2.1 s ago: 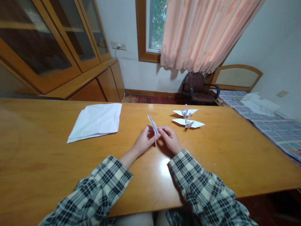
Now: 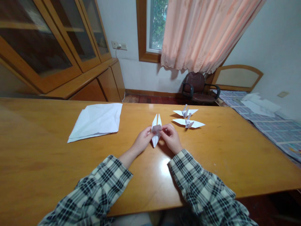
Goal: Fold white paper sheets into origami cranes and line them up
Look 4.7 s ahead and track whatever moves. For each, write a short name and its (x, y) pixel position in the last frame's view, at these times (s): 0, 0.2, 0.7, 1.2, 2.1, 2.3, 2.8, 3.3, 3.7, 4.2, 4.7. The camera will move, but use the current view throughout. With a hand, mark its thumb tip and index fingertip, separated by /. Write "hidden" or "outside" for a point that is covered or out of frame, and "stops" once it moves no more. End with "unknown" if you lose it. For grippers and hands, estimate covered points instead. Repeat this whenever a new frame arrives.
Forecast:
left hand: (158, 131)/(159, 131) (157, 131)/(158, 130) (159, 134)/(159, 131) (160, 136)/(160, 133) (157, 132)/(159, 131) (155, 131)/(157, 131) (156, 130)/(157, 129) (158, 132)/(158, 131) (156, 131)/(157, 131) (156, 131)/(158, 132) (157, 131)/(157, 137)
right hand: (160, 131)/(160, 131) (160, 131)/(159, 132) (158, 132)/(160, 131) (159, 132)/(158, 132) (161, 132)/(155, 130) (162, 133)/(155, 131) (163, 132)/(156, 129) (162, 127)/(163, 136) stops

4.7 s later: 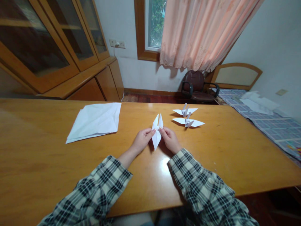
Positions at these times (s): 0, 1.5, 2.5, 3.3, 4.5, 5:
white origami crane: (157, 131) (157, 130) (163, 135) (162, 145) stops
left hand: (156, 130)/(156, 136) (156, 131)/(155, 137) (162, 140)/(159, 142) (155, 130)/(156, 129) (155, 132)/(154, 130) (154, 132)/(153, 131)
right hand: (160, 128)/(161, 136) (160, 128)/(160, 137) (162, 127)/(162, 132) (157, 132)/(157, 138) stops

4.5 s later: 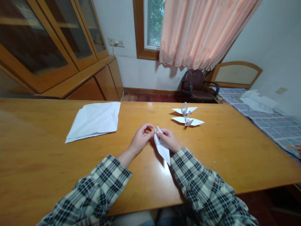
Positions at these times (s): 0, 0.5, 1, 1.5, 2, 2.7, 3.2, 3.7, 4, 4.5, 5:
white origami crane: (162, 145) (161, 145) (161, 144) (161, 145) (161, 144) (162, 144) (163, 145) (163, 145) (163, 145) (157, 134) (156, 133)
left hand: (155, 131)/(154, 129) (154, 131)/(153, 130) (154, 130)/(154, 130) (154, 131)/(156, 127) (154, 130)/(155, 130) (155, 131)/(155, 132) (156, 132)/(156, 133) (157, 134)/(157, 137) (158, 135)/(157, 139) (151, 127)/(152, 130) (147, 125)/(148, 128)
right hand: (155, 132)/(155, 138) (155, 132)/(157, 138) (155, 131)/(155, 137) (156, 131)/(156, 136) (156, 130)/(156, 137) (157, 129)/(158, 137) (158, 128)/(160, 135) (158, 128)/(160, 134) (158, 128)/(159, 134) (159, 128)/(158, 129) (161, 127)/(161, 129)

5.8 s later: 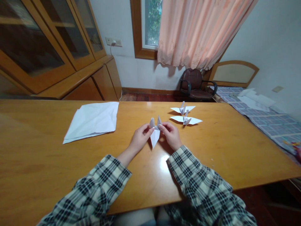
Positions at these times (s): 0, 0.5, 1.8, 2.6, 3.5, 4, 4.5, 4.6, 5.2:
white origami crane: (155, 132) (151, 126) (155, 132) (158, 131) (160, 132) (160, 133) (160, 130) stops
left hand: (154, 129)/(154, 128) (151, 125)/(147, 122) (156, 135)/(155, 133) (158, 134)/(155, 138) (159, 138)/(155, 141) (160, 138)/(154, 142) (159, 135)/(154, 140) stops
right hand: (160, 126)/(159, 127) (157, 129)/(155, 128) (156, 129)/(162, 132) (161, 124)/(159, 131) (163, 123)/(164, 130) (164, 123)/(164, 129) (165, 121)/(166, 129) stops

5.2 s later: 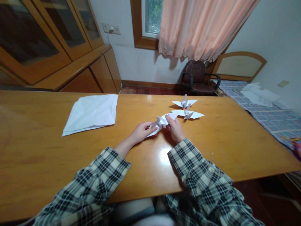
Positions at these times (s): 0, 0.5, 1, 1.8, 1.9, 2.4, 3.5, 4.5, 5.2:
white origami crane: (161, 122) (160, 121) (162, 123) (163, 119) (164, 119) (167, 124) (190, 123) (191, 121) (191, 121)
left hand: (159, 128)/(156, 131) (156, 122)/(153, 130) (157, 124)/(153, 132) (153, 120)/(152, 128) (152, 120)/(150, 128) (146, 117)/(144, 126) (145, 116)/(144, 125) (143, 116)/(143, 124) (119, 117)/(112, 109)
right hand: (166, 114)/(167, 123) (165, 116)/(165, 123) (166, 115)/(168, 124) (171, 113)/(171, 121) (173, 112)/(172, 121) (177, 117)/(177, 125) (198, 119)/(197, 125) (208, 114)/(212, 117) (169, 115)/(167, 110)

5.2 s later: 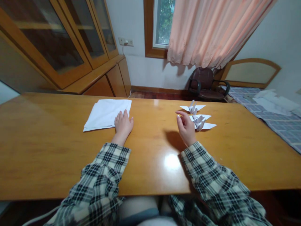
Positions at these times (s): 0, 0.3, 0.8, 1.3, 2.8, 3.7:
creased white paper sheet: (107, 114) (107, 113) (108, 113) (110, 110) (160, 110) (168, 111)
stack of white paper: (106, 116) (106, 116) (106, 116) (106, 112) (120, 108) (114, 108)
left hand: (131, 118)/(125, 111) (128, 117)/(125, 114) (127, 118)/(125, 116) (121, 115)/(118, 118) (139, 116)/(139, 118) (134, 119)/(130, 113)
right hand: (178, 118)/(176, 113) (168, 125)/(165, 123) (168, 125)/(165, 123) (169, 125)/(166, 124) (181, 116)/(175, 114) (182, 117)/(178, 115)

